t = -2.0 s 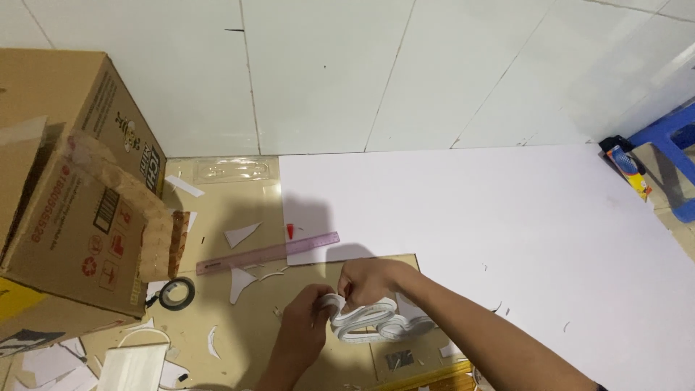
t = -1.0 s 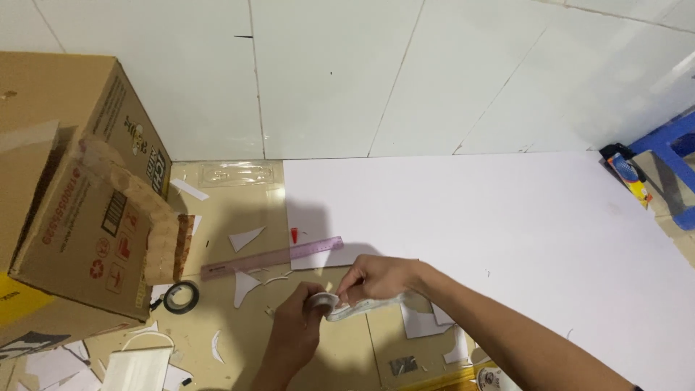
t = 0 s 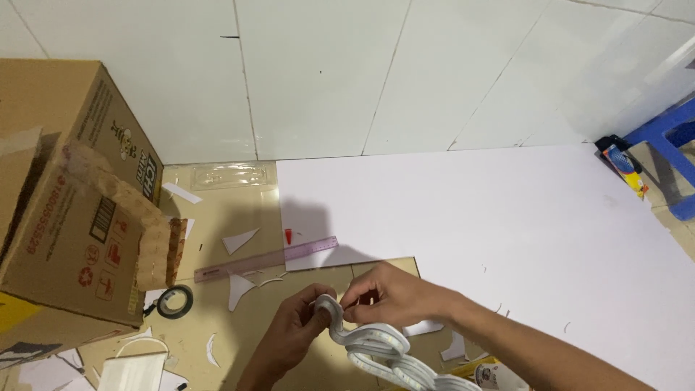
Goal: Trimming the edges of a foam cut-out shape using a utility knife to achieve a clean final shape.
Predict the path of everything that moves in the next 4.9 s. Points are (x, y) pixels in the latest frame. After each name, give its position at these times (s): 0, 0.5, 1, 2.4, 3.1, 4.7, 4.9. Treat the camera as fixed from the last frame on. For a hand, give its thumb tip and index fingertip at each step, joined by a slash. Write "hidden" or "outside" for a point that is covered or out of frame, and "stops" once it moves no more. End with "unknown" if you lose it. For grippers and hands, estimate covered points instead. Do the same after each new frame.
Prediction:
white wavy foam cut-out with heart: (380, 351) (377, 360) (378, 360) (374, 354) (367, 347) (335, 331) (334, 322)
yellow and black utility knife: hidden hidden hidden hidden hidden outside (411, 389)
left hand: (332, 314)/(338, 304) (342, 321)/(347, 315) (341, 319)/(346, 311) (337, 316)/(342, 313) (325, 317)/(333, 312) (335, 358)/(317, 335) (315, 344)/(310, 319)
right hand: (351, 320)/(343, 323) (357, 328)/(359, 334) (353, 321)/(354, 330) (349, 332)/(344, 329) (358, 279)/(368, 296) outside outside

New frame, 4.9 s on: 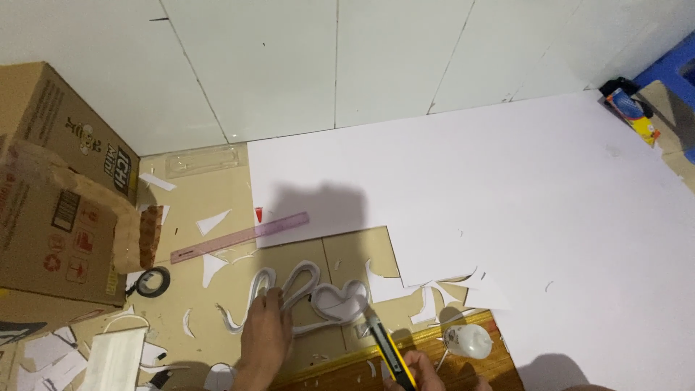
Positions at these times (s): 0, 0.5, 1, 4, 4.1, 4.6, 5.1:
white wavy foam cut-out with heart: (304, 293) (284, 308) (291, 296) (304, 303) stops
yellow and black utility knife: (390, 352) (383, 339) (314, 267) (412, 355) (411, 351) (410, 360) (337, 386)
left hand: (285, 315)/(279, 292) (253, 305)/(265, 280) (307, 301)/(292, 275) (269, 331)/(269, 302) (269, 355)/(277, 314) (294, 346)/(292, 307) (292, 339)/(295, 333)
right hand: (388, 383)/(401, 367) (386, 360)/(386, 336) (334, 287)/(332, 276) (411, 371)/(415, 371) (411, 368)/(414, 365) (408, 368)/(410, 364) (354, 375)/(353, 356)

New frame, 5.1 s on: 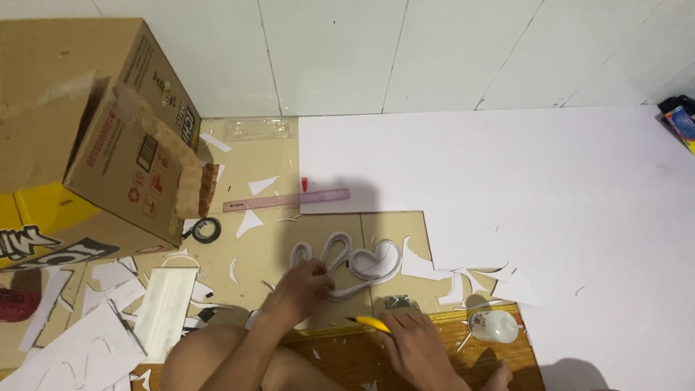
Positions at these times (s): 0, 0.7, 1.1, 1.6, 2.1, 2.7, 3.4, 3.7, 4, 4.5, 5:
white wavy foam cut-out with heart: (340, 262) (339, 265) (341, 265) (342, 265) (344, 269) (348, 268) (350, 268) (350, 269) (359, 276) (358, 281) (356, 270)
yellow and black utility knife: (377, 325) (358, 300) (357, 299) (363, 301) (397, 318) (403, 363) stops
left hand: (326, 294)/(329, 289) (327, 296)/(328, 294) (326, 295)/(328, 294) (329, 291)/(331, 292) (329, 292)/(331, 295) (336, 301)/(344, 293) (339, 305)/(346, 290) (343, 310)/(347, 297) (347, 316)/(344, 299) (342, 323)/(341, 305) (338, 308)/(343, 292)
right hand: (380, 334)/(381, 317) (375, 303)/(368, 292) (377, 302)/(367, 289) (378, 300)/(368, 287) (409, 319)/(394, 298) (358, 320)/(349, 314) (406, 313)/(411, 297) outside/(416, 350) (419, 380)/(412, 354) stops

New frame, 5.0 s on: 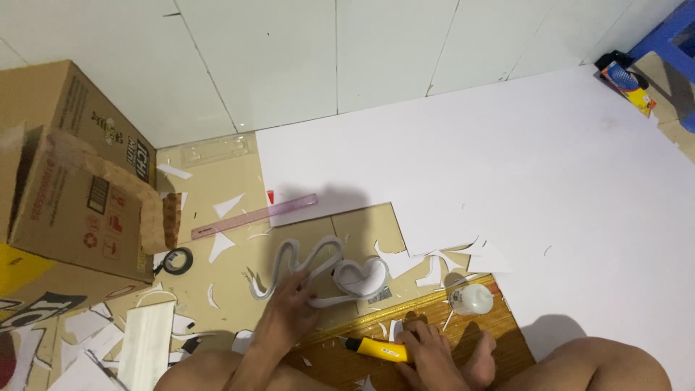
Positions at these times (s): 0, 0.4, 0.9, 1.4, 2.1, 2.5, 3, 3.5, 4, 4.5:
white wavy foam cut-out with heart: (325, 270) (301, 266) (300, 272) (299, 274) (290, 272) (297, 265) (322, 258) (339, 276) (363, 275) (369, 278)
yellow and black utility knife: (380, 350) (380, 350) (380, 350) (380, 350) (380, 350) (380, 350) (380, 350) (443, 329) (388, 309) (484, 284)
left hand: (314, 311)/(315, 295) (297, 309)/(293, 290) (300, 315)/(305, 280) (305, 316)/(304, 277) (319, 289)/(299, 286) (327, 294)/(303, 268) (286, 245)/(313, 258) (318, 294)/(321, 261) (355, 312)/(358, 276) (343, 297)/(358, 272)
right hand: (402, 366)/(397, 342) (404, 365)/(397, 336) (400, 366)/(395, 339) (399, 362)/(395, 338) (382, 339)/(384, 332) (382, 353)/(383, 340) unknown

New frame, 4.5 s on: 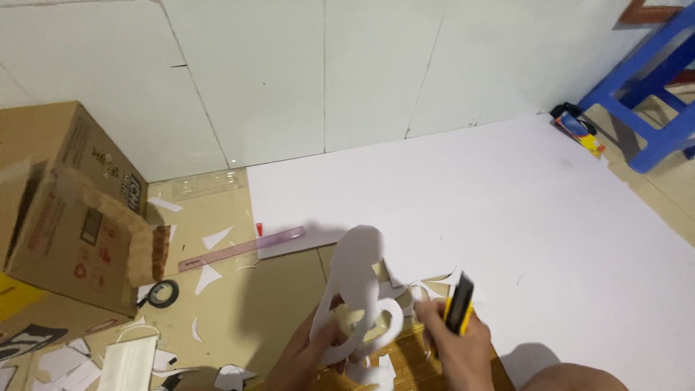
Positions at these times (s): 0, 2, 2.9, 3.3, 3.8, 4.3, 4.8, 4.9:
white wavy foam cut-out with heart: (356, 304) (293, 305) (295, 297) (294, 298) (296, 298) (307, 295) (302, 291) (303, 290)
yellow and black utility knife: (459, 305) (393, 356) (242, 309) (239, 311) (240, 315) (251, 280) (228, 287) (230, 285)
left hand: (332, 323)/(346, 299) (227, 332)/(216, 295) (224, 324)/(223, 319) (224, 323)/(222, 318) (226, 327)/(225, 320) (227, 324)/(228, 319) (242, 326)/(235, 327) (244, 326)/(238, 326)
right hand: (420, 305)/(423, 327) (391, 353)/(376, 353) (240, 318)/(241, 316) (239, 320)/(240, 316) (244, 326)/(246, 323) (242, 295)/(247, 292) (237, 301)/(239, 296) (238, 301)/(239, 297)

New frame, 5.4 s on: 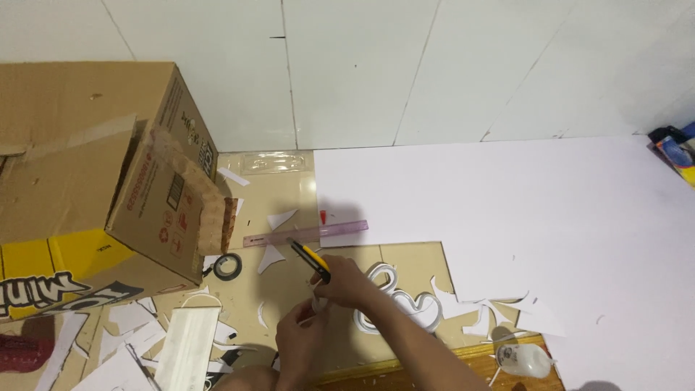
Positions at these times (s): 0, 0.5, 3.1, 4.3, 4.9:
yellow and black utility knife: (312, 261) (329, 276) (465, 379) (422, 329) (466, 362)
left hand: (325, 314)/(315, 306) (330, 315)/(322, 305) (363, 334)/(359, 310) (398, 338)/(384, 302) (413, 340)/(398, 291)
right hand: (321, 295)/(318, 285) (327, 297)/(332, 291) outside (424, 350)/(423, 311) (459, 370)/(460, 360)

